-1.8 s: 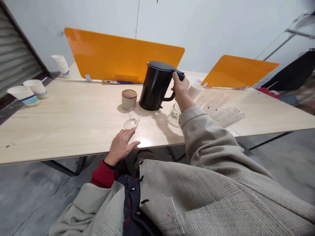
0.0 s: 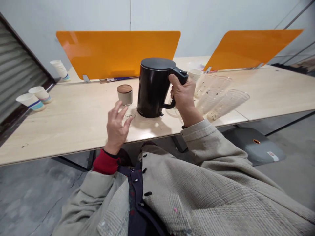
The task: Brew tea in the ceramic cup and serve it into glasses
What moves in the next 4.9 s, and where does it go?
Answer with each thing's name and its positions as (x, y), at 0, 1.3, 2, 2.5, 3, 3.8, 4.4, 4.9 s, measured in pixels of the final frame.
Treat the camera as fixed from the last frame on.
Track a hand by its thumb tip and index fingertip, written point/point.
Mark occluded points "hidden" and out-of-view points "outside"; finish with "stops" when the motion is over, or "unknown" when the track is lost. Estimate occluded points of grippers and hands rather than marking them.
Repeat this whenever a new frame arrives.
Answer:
black electric kettle: (154, 88) (173, 107) (166, 114) (163, 112) (162, 110) (163, 99) (150, 82) (153, 79)
left hand: (134, 118)/(131, 107) (179, 132)/(151, 110) (168, 125)/(157, 117) (163, 121)/(156, 116) (160, 120)/(155, 115) (164, 119)/(148, 106) (149, 138)/(148, 124) (133, 137)/(133, 128)

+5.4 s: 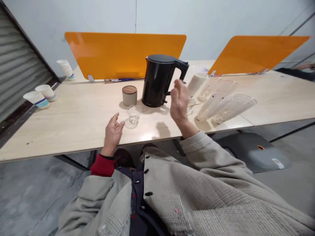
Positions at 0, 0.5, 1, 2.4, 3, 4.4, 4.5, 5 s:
left hand: (124, 121)/(119, 113) (130, 122)/(128, 111) (123, 117)/(120, 112) (125, 122)/(121, 116) (126, 122)/(123, 115) (127, 121)/(123, 114) (126, 121)/(123, 115) (128, 119)/(124, 114)
right hand: (174, 87)/(171, 80) (137, 109)/(133, 109) (146, 112)/(146, 104) (142, 121)/(143, 113) stops

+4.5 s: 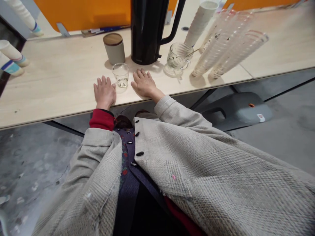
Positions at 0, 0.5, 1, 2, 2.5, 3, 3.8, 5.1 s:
left hand: (113, 85)/(110, 78) (115, 82)/(111, 78) (114, 84)/(110, 78) (117, 82)/(111, 77) (114, 84)/(111, 77) (119, 83)/(118, 79) (114, 85)/(114, 79) (114, 86)/(114, 78)
right hand: (132, 83)/(133, 73) (132, 83)/(133, 73) (132, 83)/(134, 73) (132, 83)/(132, 73) (132, 83)/(133, 74) (131, 83)/(129, 75) (131, 83)/(130, 75) (197, 43)/(191, 47)

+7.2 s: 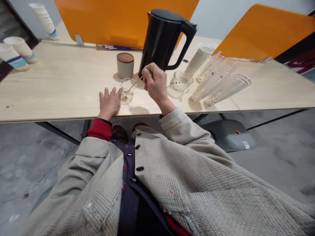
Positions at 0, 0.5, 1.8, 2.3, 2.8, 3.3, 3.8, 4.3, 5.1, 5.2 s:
thin gold spoon: (134, 85) (133, 87) (190, 81) (198, 82) stops
right hand: (142, 63)/(144, 77) (136, 71)/(139, 80) (200, 73)/(200, 73) (136, 95)/(138, 86) (134, 98)/(135, 89) stops

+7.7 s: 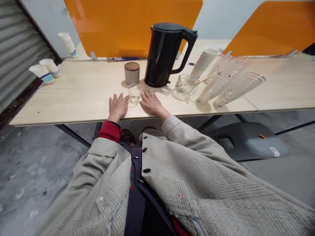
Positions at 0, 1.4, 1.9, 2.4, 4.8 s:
small clear glass: (134, 94) (134, 94) (134, 94) (135, 94) (35, 83)
left hand: (128, 101)/(129, 97) (128, 100)/(129, 97) (128, 100)/(129, 97) (136, 104)/(126, 86) (53, 80)/(35, 85)

